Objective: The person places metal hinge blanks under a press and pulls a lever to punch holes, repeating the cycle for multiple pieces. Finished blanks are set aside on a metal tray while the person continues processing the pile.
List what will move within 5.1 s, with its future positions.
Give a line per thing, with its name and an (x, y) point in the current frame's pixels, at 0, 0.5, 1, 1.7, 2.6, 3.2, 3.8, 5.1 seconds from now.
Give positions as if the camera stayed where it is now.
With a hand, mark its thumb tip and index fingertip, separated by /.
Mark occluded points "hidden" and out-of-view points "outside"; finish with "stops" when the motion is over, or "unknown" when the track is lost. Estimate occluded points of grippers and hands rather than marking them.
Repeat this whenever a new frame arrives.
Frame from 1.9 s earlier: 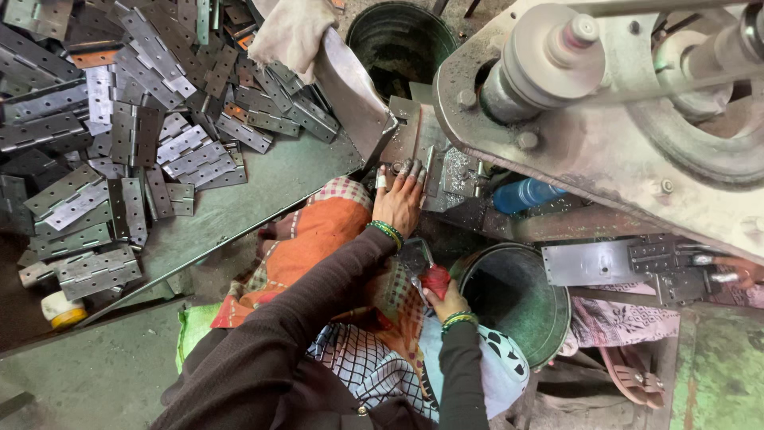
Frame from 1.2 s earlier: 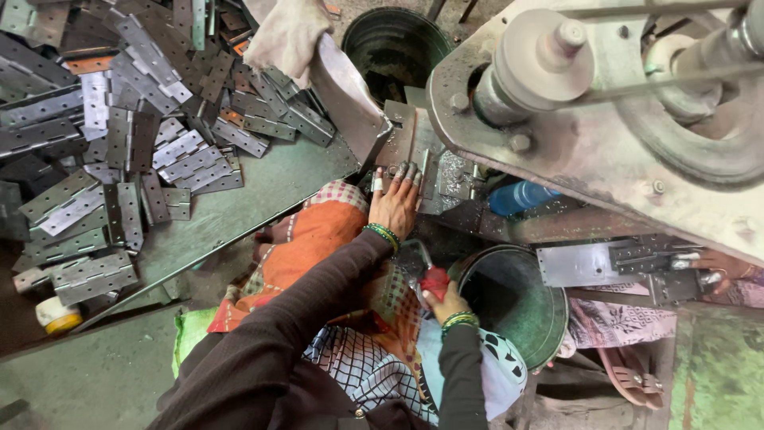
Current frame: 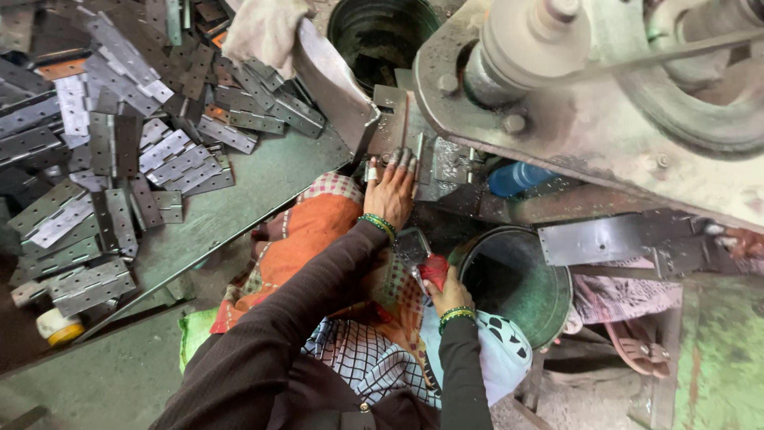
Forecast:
right hand: (425, 283)/(449, 270) (426, 282)/(450, 269) (422, 282)/(445, 263) (425, 284)/(448, 267) (431, 283)/(456, 268) (435, 283)/(456, 271) (440, 281)/(462, 266) (440, 280)/(461, 270)

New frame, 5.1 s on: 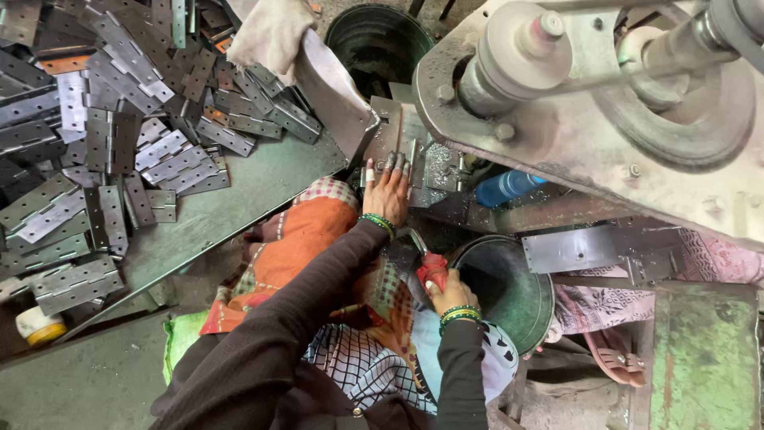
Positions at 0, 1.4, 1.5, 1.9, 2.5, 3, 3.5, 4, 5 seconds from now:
steel hinge blank: (412, 162) (414, 158) (414, 158) (414, 151) (413, 142) (413, 141) (414, 184) (426, 188) (413, 167)
left hand: (403, 190)/(407, 167) (402, 184)/(406, 157) (406, 184)/(408, 160) (404, 177)/(408, 157) (410, 162)/(411, 136) (405, 157)/(410, 133) (409, 218)/(406, 185) (418, 197)/(417, 186) (413, 191)/(406, 154)
right hand: (430, 284)/(450, 275) (421, 287)/(443, 275) (417, 291)/(436, 281) (431, 285)/(450, 278) (428, 287)/(448, 279) (414, 288)/(436, 278) (427, 285)/(446, 281) stops

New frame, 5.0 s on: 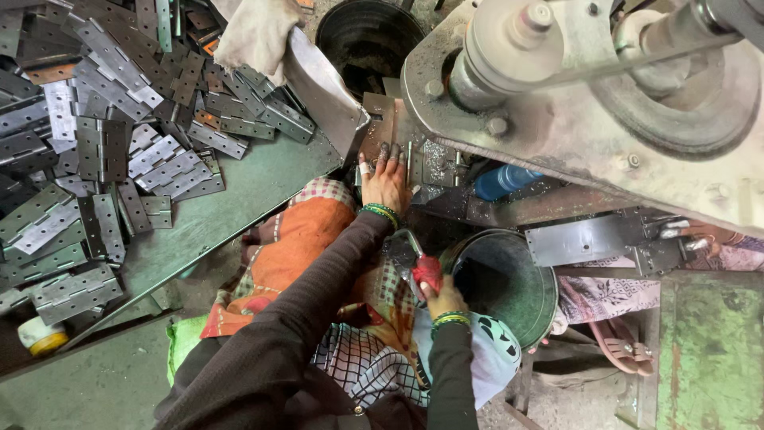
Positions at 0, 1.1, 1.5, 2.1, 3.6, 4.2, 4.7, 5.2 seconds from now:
left hand: (409, 188)/(400, 151) (401, 195)/(398, 172) stops

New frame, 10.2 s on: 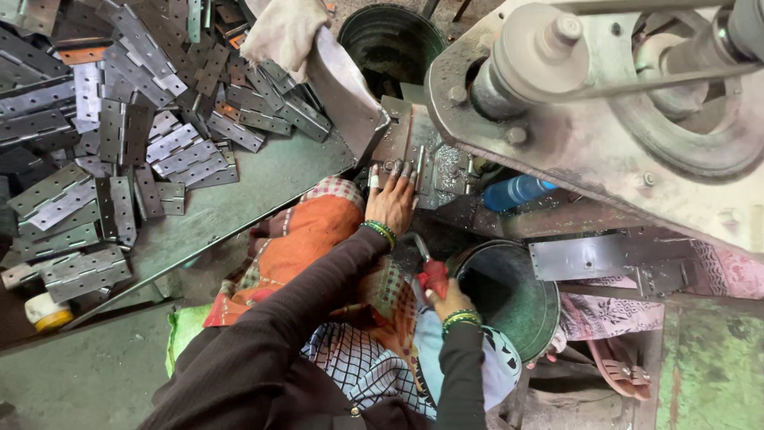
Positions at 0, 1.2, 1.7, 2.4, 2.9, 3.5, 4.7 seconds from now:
steel hinge blank: (419, 168) (423, 161) (422, 158) (423, 147) (423, 147) (425, 140) (424, 140)
left hand: (413, 199)/(412, 173) (416, 190)/(415, 170) (416, 186)/(415, 163) (420, 175)/(417, 159) (418, 176)/(418, 155) (422, 162)/(422, 143) (420, 158)/(420, 136)

